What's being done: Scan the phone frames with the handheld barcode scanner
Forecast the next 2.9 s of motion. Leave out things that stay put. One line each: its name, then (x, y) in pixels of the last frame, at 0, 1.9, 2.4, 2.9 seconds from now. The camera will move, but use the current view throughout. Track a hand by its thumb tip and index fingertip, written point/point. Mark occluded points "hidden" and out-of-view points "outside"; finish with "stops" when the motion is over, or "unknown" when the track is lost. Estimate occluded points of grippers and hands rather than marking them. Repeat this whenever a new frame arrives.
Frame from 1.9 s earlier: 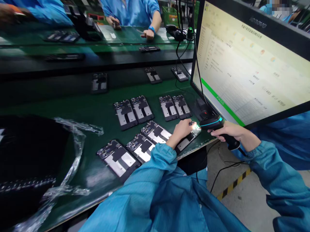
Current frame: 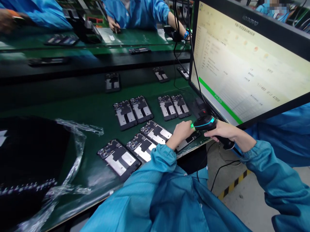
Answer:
black handheld barcode scanner: (205, 123) (196, 122) (195, 121) (194, 123)
right hand: (204, 136)/(212, 136) (187, 128)/(185, 127) (191, 127)/(187, 124) (191, 133)/(188, 127)

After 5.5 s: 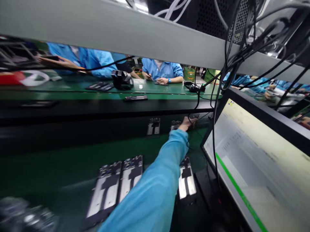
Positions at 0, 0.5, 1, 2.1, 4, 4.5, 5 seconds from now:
black and silver phone frame: (194, 119) (169, 183) (172, 208) (185, 217) (194, 230) outside outside
left hand: (196, 114)/(195, 116) (144, 178)/(175, 169) (161, 203)/(174, 205) (167, 217)/(173, 218) (191, 222)/(175, 202) (192, 226)/(178, 207) (194, 228)/(181, 212)

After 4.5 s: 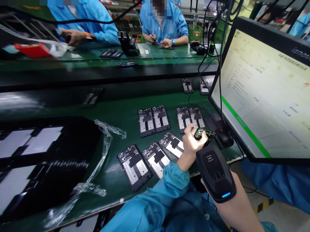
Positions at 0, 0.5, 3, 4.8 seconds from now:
black handheld barcode scanner: (216, 173) (220, 175) (213, 141) hidden
black and silver phone frame: (204, 137) (206, 139) (207, 160) hidden
left hand: (203, 133)/(194, 124) (204, 135)/(196, 127) (80, 106)/(69, 105) unknown
right hand: (206, 178)/(209, 184) (211, 180)/(211, 178) (211, 148)/(206, 141) unknown

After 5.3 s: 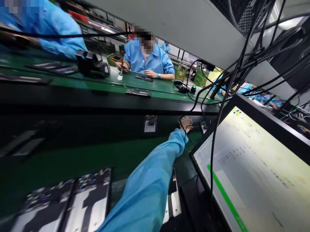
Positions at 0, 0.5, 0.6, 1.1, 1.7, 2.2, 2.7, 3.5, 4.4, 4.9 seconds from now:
black and silver phone frame: (187, 122) (116, 202) (119, 224) outside outside outside outside outside outside outside
left hand: (194, 119)/(192, 119) (91, 196)/(133, 170) (103, 209)/(135, 184) outside/(117, 226) outside outside outside outside outside outside

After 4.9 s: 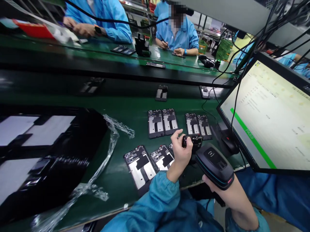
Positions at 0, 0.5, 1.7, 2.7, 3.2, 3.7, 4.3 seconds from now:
black handheld barcode scanner: (215, 166) (203, 178) (219, 166) (234, 149) (227, 149) (220, 150) (226, 143)
black and silver phone frame: (193, 142) (196, 141) (195, 145) (216, 161) (213, 163) stops
flat white phone battery: hidden hidden hidden hidden outside (116, 166) (212, 154)
left hand: (188, 137)/(181, 131) (193, 137)/(182, 130) (192, 134)/(185, 127) (219, 148)/(210, 144) outside unknown
right hand: (203, 176)/(207, 177) (199, 189)/(196, 175) (208, 172)/(209, 162) (226, 154)/(223, 147) unknown

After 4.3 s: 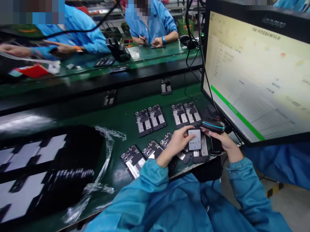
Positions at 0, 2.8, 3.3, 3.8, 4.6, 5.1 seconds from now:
black handheld barcode scanner: (213, 125) (176, 149) (177, 147) (162, 143) (176, 148) hidden
black and silver phone frame: (166, 86) hidden (169, 126) (166, 122) (164, 127) (168, 128)
right hand: (210, 133)/(206, 130) (169, 163)/(172, 157) (167, 155)/(174, 154) (157, 152)/(158, 139) (160, 162)/(170, 155) unknown

